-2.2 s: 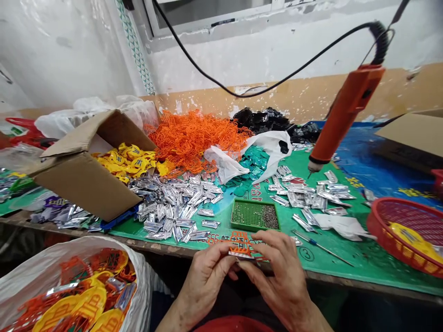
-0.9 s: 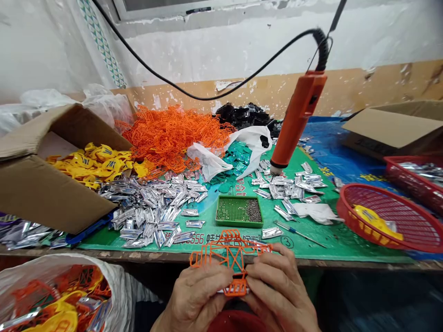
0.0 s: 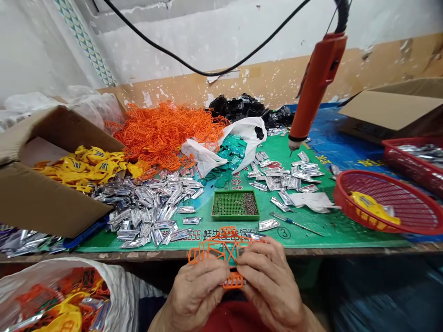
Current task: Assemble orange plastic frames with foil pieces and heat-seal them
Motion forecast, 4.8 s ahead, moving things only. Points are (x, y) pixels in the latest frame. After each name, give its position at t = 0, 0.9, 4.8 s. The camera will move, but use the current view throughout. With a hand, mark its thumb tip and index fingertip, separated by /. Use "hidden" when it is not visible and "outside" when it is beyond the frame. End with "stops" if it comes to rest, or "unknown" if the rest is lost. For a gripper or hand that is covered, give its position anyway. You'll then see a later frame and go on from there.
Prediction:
left hand: (224, 283)/(236, 277) (214, 276)/(223, 275) unknown

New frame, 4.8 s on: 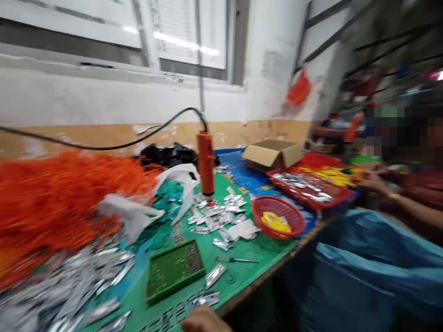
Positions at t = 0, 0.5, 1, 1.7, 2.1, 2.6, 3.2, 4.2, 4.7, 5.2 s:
orange electric screwdriver: (206, 163) (206, 163) (199, 170) (174, 206) (169, 211) (169, 210) (168, 208) (172, 218) (173, 218) (172, 226)

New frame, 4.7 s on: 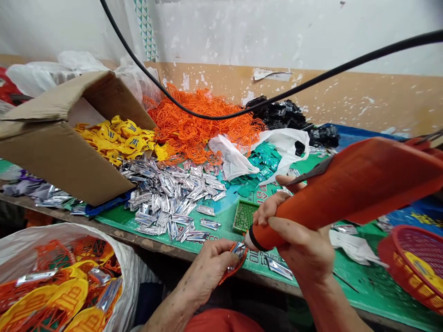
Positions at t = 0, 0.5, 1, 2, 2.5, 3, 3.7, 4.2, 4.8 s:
orange plastic lattice frame: (236, 262) (235, 265) (236, 262) (239, 257) (240, 254) (240, 250) (236, 251) (236, 255) (231, 252)
orange electric screwdriver: (346, 189) (336, 197) (326, 179) (310, 189) (365, 171) (338, 217) (313, 212) (315, 206) (326, 205)
left hand: (246, 260)/(245, 265) (244, 258)/(245, 265) (244, 254)/(234, 263) (241, 253)/(235, 240) (241, 254)/(245, 249) (239, 272)/(238, 243) (240, 262)/(245, 254) (240, 264)/(244, 263) (240, 263)/(243, 264)
right hand: (269, 217)/(283, 174) (256, 224)/(274, 184) (277, 193)/(283, 195) (267, 200)/(274, 193) (300, 191)/(307, 173) (313, 219)/(320, 178) (281, 221)/(292, 186) (265, 227)/(280, 190) (249, 229)/(261, 196)

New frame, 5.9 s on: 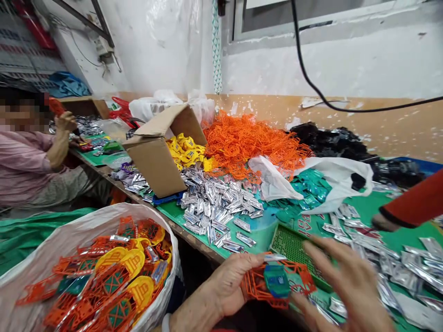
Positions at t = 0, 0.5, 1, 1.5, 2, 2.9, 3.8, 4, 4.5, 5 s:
orange plastic lattice frame: (277, 281) (264, 272) (233, 279) (229, 269) (239, 277) (271, 273) (288, 292) (288, 293) (284, 285) (286, 292)
silver foil piece: (274, 258) hidden hidden hidden hidden hidden (289, 269) (288, 269) (280, 263) (290, 271)
silver foil piece: (246, 240) (246, 240) (246, 240) (240, 233) (253, 265) hidden hidden hidden hidden hidden
left hand: (266, 257)/(278, 260) (272, 277)/(280, 278) (235, 264)/(234, 264) (230, 261)/(232, 253) (242, 267)/(245, 259) (269, 305)/(293, 301) (279, 329)/(308, 323) (281, 328)/(307, 321) (285, 327)/(297, 318) (287, 325)/outside
right hand: (296, 283)/(305, 242) (265, 291)/(260, 261) (248, 240)/(247, 244) (238, 238)/(241, 231) (245, 262)/(245, 245) (283, 304)/(281, 290) outside outside (298, 323)/(291, 303) outside/(290, 319)

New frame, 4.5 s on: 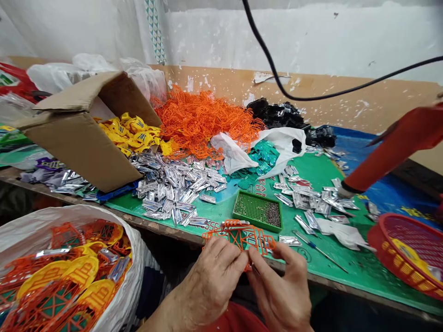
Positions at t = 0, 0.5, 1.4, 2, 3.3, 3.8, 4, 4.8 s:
orange plastic lattice frame: (241, 240) (244, 244) (252, 252) (250, 252) (253, 277) (250, 279) (231, 261) (227, 243)
orange electric screwdriver: (391, 149) (391, 149) (391, 149) (391, 149) (391, 149) (391, 149) (391, 149) (310, 136)
silver foil piece: (237, 223) (245, 227) (260, 235) (259, 235) hidden hidden hidden hidden
silver foil piece: hidden hidden hidden hidden (255, 281) (251, 271) (236, 249) (230, 230)
left hand: (241, 271)/(252, 261) (244, 269)/(252, 272) (233, 259)/(247, 265) (240, 263)/(251, 271) (261, 297)/(256, 314) (259, 283)/(265, 293) (243, 250)/(249, 263) (236, 230)/(240, 248)
right hand: (253, 264)/(246, 251) (257, 270)/(247, 263) (266, 277)/(260, 274) (266, 277)/(260, 273) (258, 283)/(260, 288) (258, 270)/(257, 258) (353, 209)/(370, 198) (275, 159)/(283, 145)

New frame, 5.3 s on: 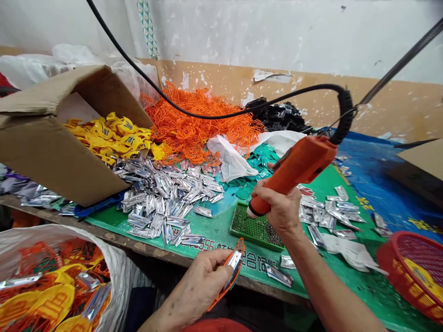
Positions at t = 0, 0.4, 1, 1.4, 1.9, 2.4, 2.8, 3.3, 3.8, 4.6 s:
orange plastic lattice frame: (230, 275) (231, 272) (231, 273) (230, 273) (233, 264) (238, 258) (237, 256) (238, 259) (238, 262) (233, 278)
orange electric screwdriver: (294, 173) (290, 176) (290, 176) (319, 169) hidden hidden (367, 218) hidden hidden hidden
left hand: (241, 261)/(244, 279) (239, 260)/(238, 276) (237, 263)/(238, 279) (242, 261)/(245, 273) (242, 258)/(243, 277) (246, 261)/(242, 280) (246, 261)/(242, 279) (245, 265)/(244, 283) (243, 269)/(245, 285) (249, 271)/(252, 280)
right hand: (257, 187)/(261, 187) (255, 189)/(258, 190) (252, 192)/(258, 186) (271, 187)/(278, 172) (285, 217)/(300, 178) (270, 228)/(281, 210) (267, 228)/(292, 185) (274, 229)/(282, 218) (279, 233)/(287, 205) (269, 241)/(292, 200)

